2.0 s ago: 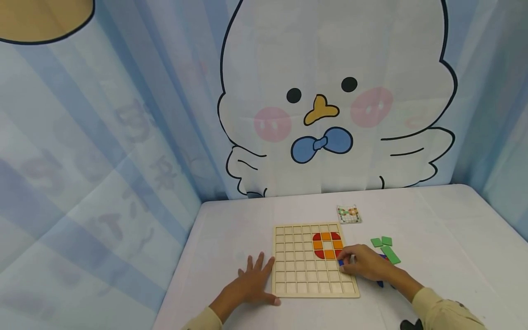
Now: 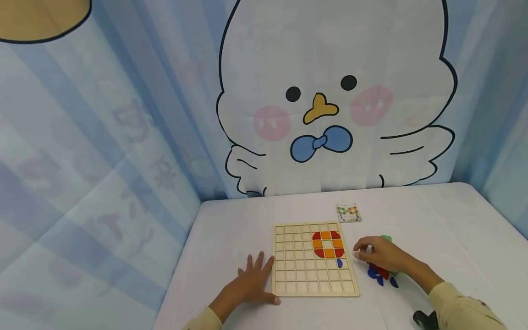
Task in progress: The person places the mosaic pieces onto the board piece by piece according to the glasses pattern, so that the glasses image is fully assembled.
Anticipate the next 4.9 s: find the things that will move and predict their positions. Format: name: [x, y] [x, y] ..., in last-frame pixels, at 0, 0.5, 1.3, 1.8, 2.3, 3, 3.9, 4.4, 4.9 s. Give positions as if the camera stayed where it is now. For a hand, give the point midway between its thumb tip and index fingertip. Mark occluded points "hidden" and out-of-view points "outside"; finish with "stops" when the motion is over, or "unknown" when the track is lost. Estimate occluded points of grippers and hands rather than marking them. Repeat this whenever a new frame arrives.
blue semicircle piece: [371, 269] [371, 269] [362, 268] [366, 266] [365, 265] [363, 263] [344, 269] [344, 273] [343, 274]
right hand: [354, 254] [366, 269] [359, 269] [361, 269] [363, 265] [357, 266] [341, 271] stops

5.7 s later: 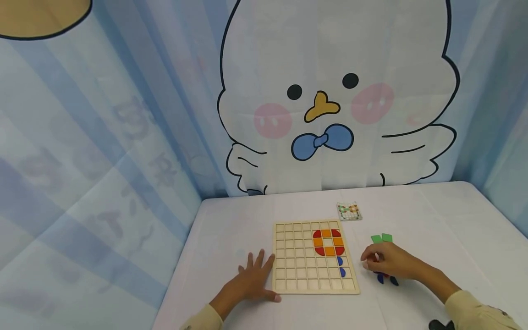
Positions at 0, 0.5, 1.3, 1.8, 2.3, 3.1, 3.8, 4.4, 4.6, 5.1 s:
blue semicircle piece: hidden [373, 268] [372, 269] [366, 266] [361, 262] [342, 272] [335, 283] stops
right hand: [361, 263] [372, 269] [367, 268] [363, 267] [355, 263] [340, 274] [332, 282] [335, 284] [335, 284] [336, 278]

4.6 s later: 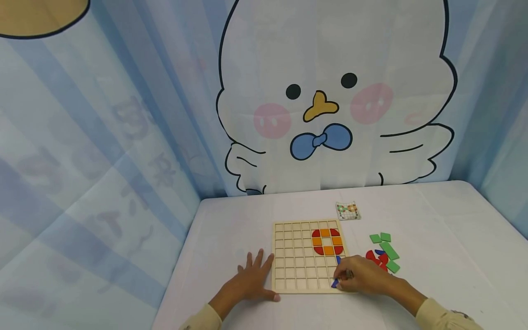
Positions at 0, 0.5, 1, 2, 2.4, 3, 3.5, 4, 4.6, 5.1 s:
green square piece: [385, 237] [385, 237] [385, 237] [385, 236] [386, 236] [381, 232] [357, 231] [332, 232] [314, 237] [308, 240]
right hand: [334, 283] [335, 277] [352, 251] [383, 236] [383, 236] [375, 233] [355, 231] [331, 232] [314, 236] [309, 239]

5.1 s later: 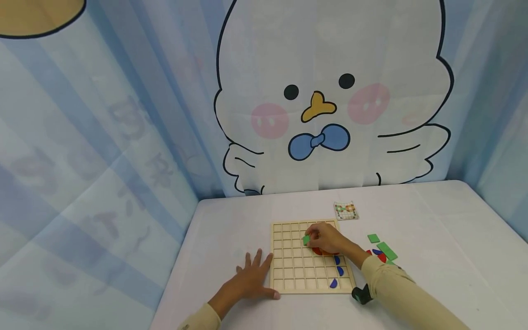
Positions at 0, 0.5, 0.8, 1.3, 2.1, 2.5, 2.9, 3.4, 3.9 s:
green square piece: [374, 238] [374, 238] [374, 238] [374, 238] [374, 238] [373, 237] [373, 235] [372, 232] [359, 229]
right hand: [308, 239] [305, 242] [306, 242] [306, 241] [360, 230] [371, 236] [372, 237] [368, 235] [356, 231]

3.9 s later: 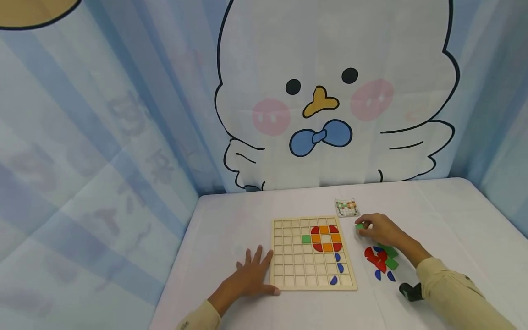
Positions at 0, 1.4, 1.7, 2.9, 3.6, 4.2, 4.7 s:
green square piece: [360, 226] [319, 229] [311, 232] [296, 239] stops
right hand: [357, 229] [320, 228] [312, 231] [297, 238] [316, 229] [361, 245] [367, 251]

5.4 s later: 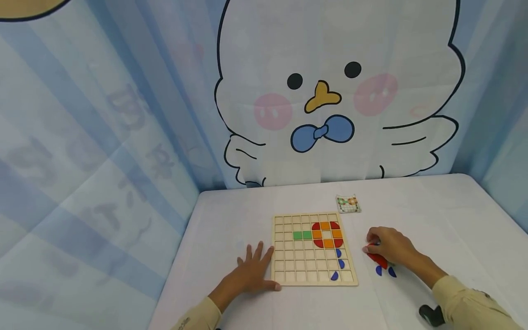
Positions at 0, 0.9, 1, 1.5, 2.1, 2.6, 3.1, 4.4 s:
red quarter-circle piece: [370, 246] [365, 242] [366, 243] [363, 244] [333, 230] [303, 224] [296, 226] [296, 227]
right hand: [367, 247] [359, 246] [360, 248] [358, 247] [330, 231] [301, 226] [294, 228] [299, 226]

